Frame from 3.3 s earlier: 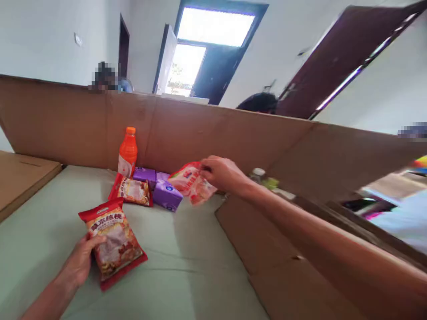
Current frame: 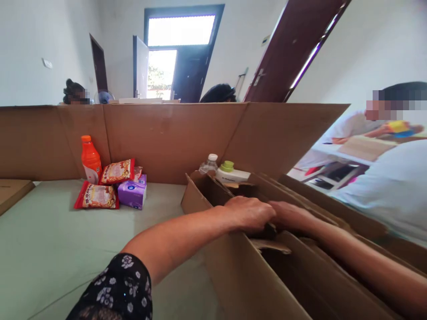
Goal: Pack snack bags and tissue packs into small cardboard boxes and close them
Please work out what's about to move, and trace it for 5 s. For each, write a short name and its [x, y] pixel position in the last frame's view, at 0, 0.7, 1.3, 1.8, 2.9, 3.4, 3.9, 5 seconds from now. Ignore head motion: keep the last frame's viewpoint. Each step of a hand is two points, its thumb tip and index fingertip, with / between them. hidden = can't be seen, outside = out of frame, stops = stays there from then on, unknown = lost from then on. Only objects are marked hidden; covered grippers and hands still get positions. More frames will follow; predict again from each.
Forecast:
red walnut snack bag: hidden [188, 199] [117, 219] [125, 202] stops
flat clear snack pouch with red top: hidden hidden hidden hidden hidden hidden [411, 257] [213, 215]
small taped cardboard box: [267, 280] [290, 312] stops
left hand: [258, 223]/[266, 228] [139, 249]/[149, 248] [127, 253]/[131, 244] [132, 219]/[133, 208] [155, 235]/[156, 229] [142, 239]/[145, 235] [142, 241]/[145, 237] [113, 265]/[122, 247]
right hand: [258, 204]/[263, 210] [201, 175]/[199, 180] [145, 227]/[147, 228] [336, 258]/[312, 249] [384, 269]/[379, 258] unknown

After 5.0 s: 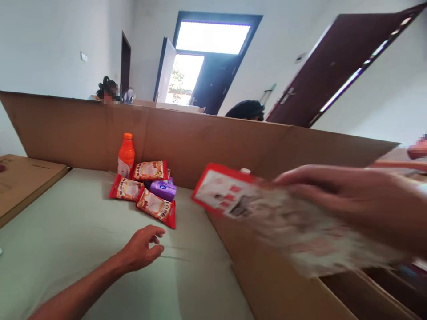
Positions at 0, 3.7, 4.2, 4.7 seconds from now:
flat clear snack pouch with red top: [280, 218] hidden hidden [120, 196]
round rice cracker bag: hidden [353, 192] [358, 195] [236, 158]
right hand: [278, 186]/[272, 189] [350, 200]/[362, 200] [387, 185]/[405, 189] [238, 154]/[240, 156]

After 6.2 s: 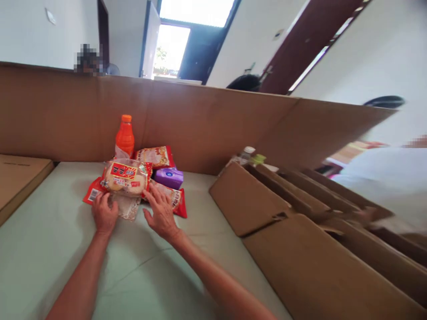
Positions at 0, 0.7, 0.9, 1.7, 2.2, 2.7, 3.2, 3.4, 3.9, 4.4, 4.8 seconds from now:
red walnut snack bag: [155, 157] [155, 157] [155, 157] [155, 157] [155, 157] [155, 157] [191, 163] [232, 241] [236, 257] [205, 253] [159, 246]
small taped cardboard box: [317, 271] [327, 281] [290, 284] [197, 293] [140, 256] [157, 264] [161, 262] [145, 252] [154, 260] [166, 263] [171, 281]
left hand: [112, 200]/[109, 194] [109, 198]/[108, 193] [126, 224]/[122, 212] outside/[122, 288] [102, 304]/[94, 274] [111, 299]/[100, 265] [110, 297]/[101, 261] [108, 293]/[98, 265] [93, 310]/[73, 264] outside/[148, 278] [114, 315]/[124, 305]
right hand: [145, 210]/[141, 191] [365, 279]/[367, 260] unknown

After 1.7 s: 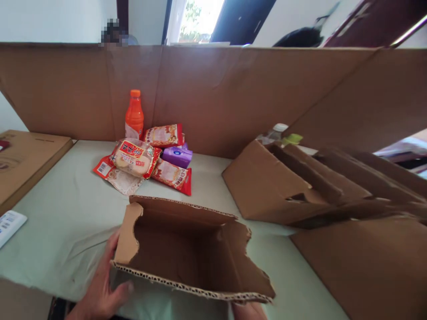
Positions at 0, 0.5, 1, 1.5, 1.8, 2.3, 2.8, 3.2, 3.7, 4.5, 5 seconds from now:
red walnut snack bag: [164, 135] [164, 135] [164, 135] [195, 138] [227, 215] [229, 230] [190, 216] [142, 198] [142, 219] [142, 219] hidden
small taped cardboard box: [187, 253] [139, 219] [152, 225] [154, 223] [142, 215] [145, 217] [152, 218] [154, 229] [146, 224] [145, 223] [146, 220]
left hand: [126, 282]/[118, 233] [102, 240]/[100, 224] [109, 239]/[104, 219] [108, 237]/[105, 215] [109, 236]/[103, 219] [92, 239]/[80, 208] [114, 243]/[124, 212] [103, 237]/[110, 232] [95, 236]/[100, 225] [105, 222]/[99, 206] [108, 219]/[104, 193]
right hand: [222, 269]/[213, 248] [176, 242]/[165, 234] [185, 141]/[189, 140] [204, 138]/[208, 135] [248, 216]/[245, 214] [226, 215]/[226, 210] unknown

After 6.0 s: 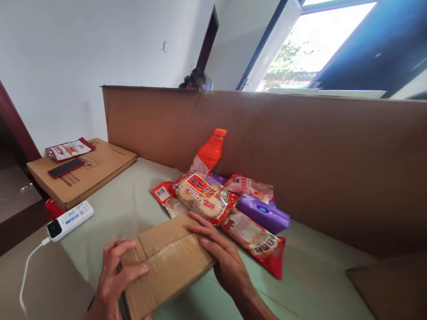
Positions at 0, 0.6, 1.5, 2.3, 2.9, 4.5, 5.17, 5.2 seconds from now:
round rice cracker bag: [204, 197] [204, 197] [204, 197] [204, 197] [204, 197] [204, 197] [210, 191] [216, 188]
small taped cardboard box: [167, 262] [119, 153] [130, 140] stops
small cardboard box: [394, 289] [394, 289] [394, 289] outside outside [313, 306] [289, 272] [294, 276]
left hand: [139, 300]/[145, 270] [113, 157]/[107, 150] [151, 178]/[146, 160] [189, 252]/[188, 231] outside/[263, 288] [199, 280]/[220, 291] [198, 291]/[202, 302] [198, 291]/[204, 301]
right hand: [198, 238]/[188, 227] [151, 219]/[150, 211] [149, 218]/[144, 215] outside unknown

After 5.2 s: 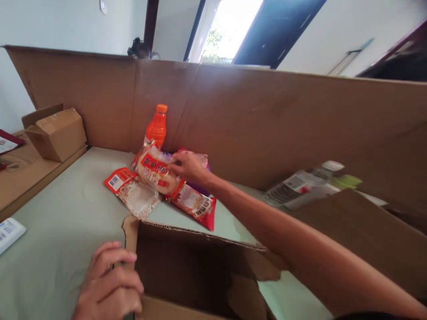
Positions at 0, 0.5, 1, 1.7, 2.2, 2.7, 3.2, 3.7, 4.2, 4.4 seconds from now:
round rice cracker bag: [157, 171] [212, 272] [194, 267] [178, 263] [209, 259] [209, 259] [209, 259] [209, 259] hidden hidden
small cardboard box: [200, 274] outside [207, 314] [203, 294] [216, 291] [210, 276] [207, 278] [209, 271] [204, 276] [203, 280]
left hand: [132, 303]/[138, 311] [130, 310]/outside [129, 304]/outside [134, 294]/[125, 251] [153, 301]/[162, 267] [152, 262]/[150, 244] [151, 264]/[150, 244] [151, 260]/[160, 253] [148, 260]/[158, 258] [157, 259]/[166, 237]
right hand: [170, 165]/[173, 168] [305, 309]/[298, 319] unknown

